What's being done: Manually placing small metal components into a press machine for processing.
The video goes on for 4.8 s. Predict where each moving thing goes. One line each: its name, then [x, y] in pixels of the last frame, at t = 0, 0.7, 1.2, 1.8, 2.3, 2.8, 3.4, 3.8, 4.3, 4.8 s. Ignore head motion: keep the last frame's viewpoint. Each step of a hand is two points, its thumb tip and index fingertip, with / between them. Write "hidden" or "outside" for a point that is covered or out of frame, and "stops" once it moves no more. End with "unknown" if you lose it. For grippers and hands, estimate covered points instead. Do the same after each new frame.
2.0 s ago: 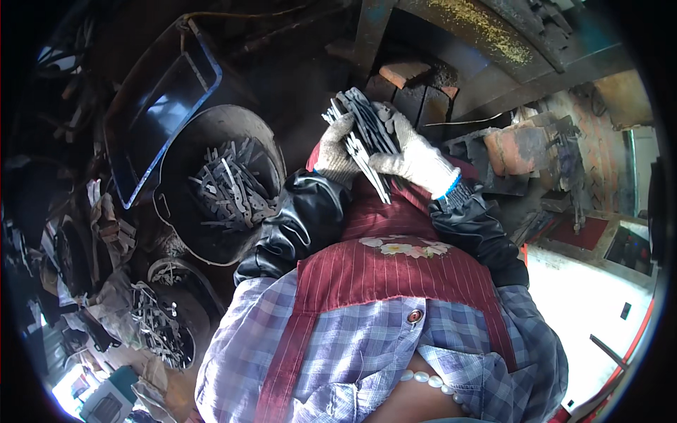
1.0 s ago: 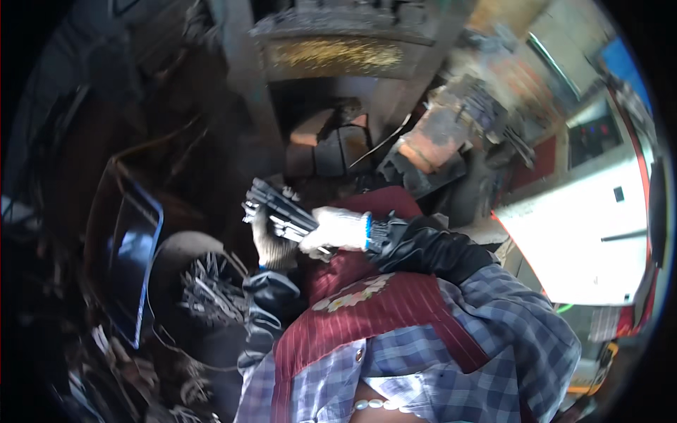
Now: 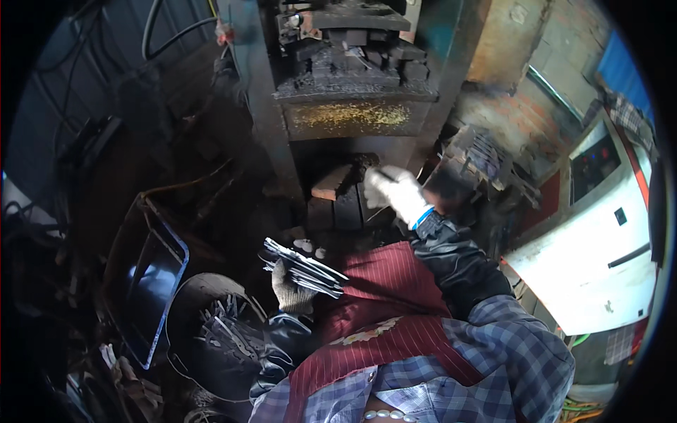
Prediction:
bundle of flat metal blanks: [304, 269] [313, 261] [345, 270] [314, 262] [316, 264] [319, 264] [310, 264] [305, 264] [310, 266] [311, 269]
flat metal plier blank: [357, 54] [355, 71] [168, 305] hidden hidden hidden hidden hidden hidden hidden
flat metal plier blank: hidden hidden hidden hidden [488, 181] [451, 146] [358, 54] hidden hidden hidden
flat metal plier blank: hidden hidden hidden hidden hidden hidden hidden hidden [325, 253] [484, 195]
left hand: [280, 262]/[294, 242] [298, 251]/[314, 235] [311, 240]/[320, 238] [291, 251]/[308, 238] [293, 252]/[310, 237] [301, 255]/[314, 238] [292, 254]/[304, 237] [282, 257]/[306, 238] [287, 258]/[302, 239] [289, 261]/[306, 244]
right hand: [370, 176]/[367, 181] [382, 92]/[374, 94] [191, 275]/[203, 289] [387, 218]/[380, 219] [495, 190]/[487, 188] [469, 173]/[465, 173] [373, 56]/[371, 63] [351, 187]/[347, 193] [360, 268]/[359, 271] [486, 221]/[478, 224]

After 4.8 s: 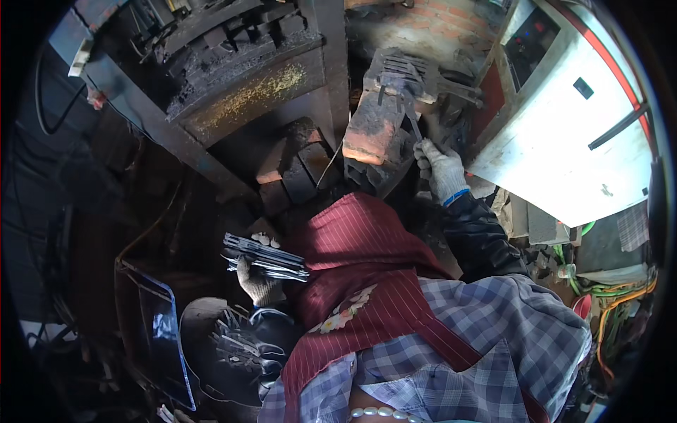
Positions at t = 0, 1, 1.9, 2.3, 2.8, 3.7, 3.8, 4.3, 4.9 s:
flat metal plier blank: hidden [221, 43] [198, 237] hidden hidden hidden hidden hidden hidden
flat metal plier blank: hidden hidden hidden hidden hidden [311, 76] [271, 60] [232, 39] hidden
left hand: [242, 261]/[253, 237] [245, 255]/[256, 233] [247, 246]/[250, 231] [272, 258]/[270, 249] [243, 251]/[256, 229] [252, 251]/[265, 230] [250, 253]/[264, 231] [241, 257]/[255, 232] [235, 265]/[247, 235]
right hand: [424, 141]/[417, 147] [336, 96]/[333, 107] [210, 206]/[230, 217] [149, 320]/[159, 328] [394, 131]/[387, 136] [343, 99]/[336, 104] [300, 75]/[294, 84] [243, 35]/[239, 51] [299, 252]/[306, 248]

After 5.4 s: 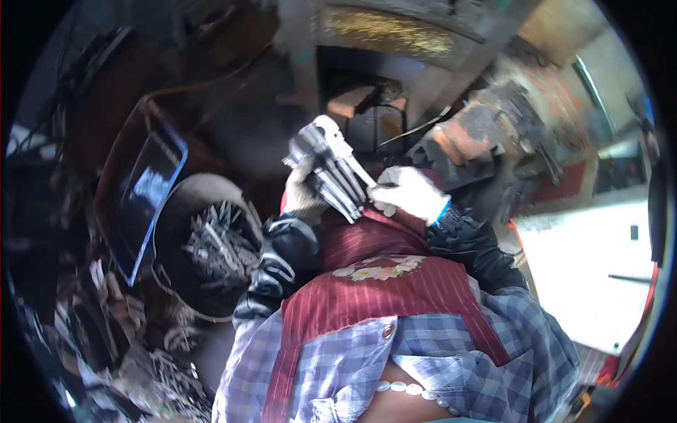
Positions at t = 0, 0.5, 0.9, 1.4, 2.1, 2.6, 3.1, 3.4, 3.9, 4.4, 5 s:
flat metal plier blank: hidden hidden hidden outside outside [208, 138] hidden hidden hidden hidden hidden
flat metal plier blank: [345, 152] [498, 139] hidden hidden hidden hidden hidden hidden hidden hidden hidden
flat metal plier blank: hidden hidden hidden hidden hidden hidden hidden hidden [499, 119] [443, 10] outside
right hand: [374, 190]/[377, 195] [488, 164]/[483, 164] [496, 139]/[492, 135] [483, 110]/[464, 115] [444, 13]/[429, 19] [228, 113]/[231, 139] [290, 123]/[283, 130] [486, 137]/[473, 134] [492, 128]/[481, 124] [457, 41]/[443, 44] outside/[413, 2]

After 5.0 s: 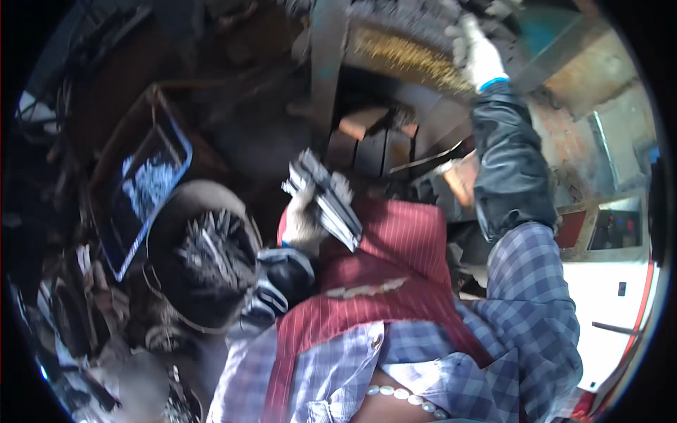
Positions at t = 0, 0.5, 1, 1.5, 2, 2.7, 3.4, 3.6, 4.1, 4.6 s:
bundle of flat metal blanks: [324, 200] [320, 201] [330, 205] [327, 207] [332, 206] [329, 203] [355, 205] [346, 205] [324, 207] [320, 205]
flat metal plier blank: [461, 11] hidden hidden hidden hidden [451, 9] [174, 158] [131, 194] hidden hidden
flat metal plier blank: hidden hidden [386, 169] [507, 166] hidden hidden hidden hidden hidden hidden
left hand: [305, 186]/[330, 176] [301, 186]/[326, 166] [310, 187]/[328, 174] [308, 188]/[325, 179] [313, 191]/[332, 175] [313, 186]/[331, 178] [338, 177]/[347, 170] [342, 189]/[343, 178] [299, 183]/[321, 169] [298, 186]/[317, 172]
right hand: [465, 20]/[445, 35] [355, 220]/[360, 222] [409, 209]/[400, 211] [499, 178]/[491, 174] [501, 167]/[502, 162] [462, 24]/[450, 28] [198, 140]/[203, 163] [155, 170]/[158, 191] [496, 201]/[490, 199] [517, 196]/[510, 190]

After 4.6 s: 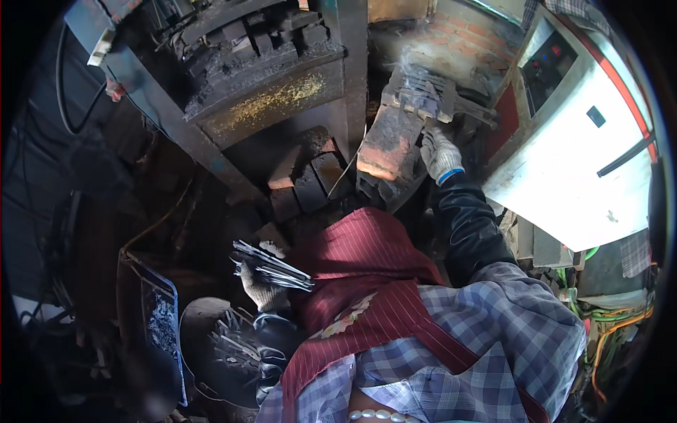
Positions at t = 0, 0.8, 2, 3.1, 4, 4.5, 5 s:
flat metal plier blank: [429, 116] [261, 49] hidden hidden [247, 51] [184, 277] hidden
left hand: [244, 265]/[254, 244] [250, 264]/[264, 244] [246, 261]/[256, 241] [251, 264]/[260, 241] [245, 260]/[256, 238] [258, 247]/[265, 235] [259, 259]/[258, 245]
right hand: [437, 128]/[428, 129] [287, 57]/[277, 68] [315, 242]/[323, 250] [442, 127]/[428, 132] [272, 63]/[271, 66] [189, 252]/[206, 264] [215, 254]/[213, 260]

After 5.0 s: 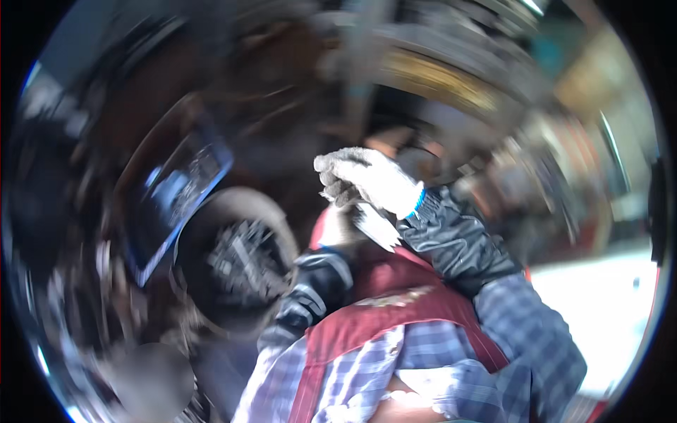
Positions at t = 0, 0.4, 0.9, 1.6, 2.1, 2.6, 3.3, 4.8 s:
flat metal plier blank: hidden hidden [537, 197] [501, 59] [486, 38] hidden hidden hidden
left hand: [360, 199]/[364, 186] [362, 192]/[378, 182] [370, 197]/[384, 183] [363, 199]/[373, 189] [354, 195]/[371, 182] [349, 198]/[371, 176] [358, 196]/[377, 181] [364, 196]/[379, 190]
right hand: [342, 165]/[327, 167] [532, 212]/[519, 209] [529, 212]/[522, 208] [517, 85]/[506, 86] [499, 51]/[481, 58] [403, 233]/[401, 236] [418, 230]/[421, 221] [525, 203]/[519, 198]

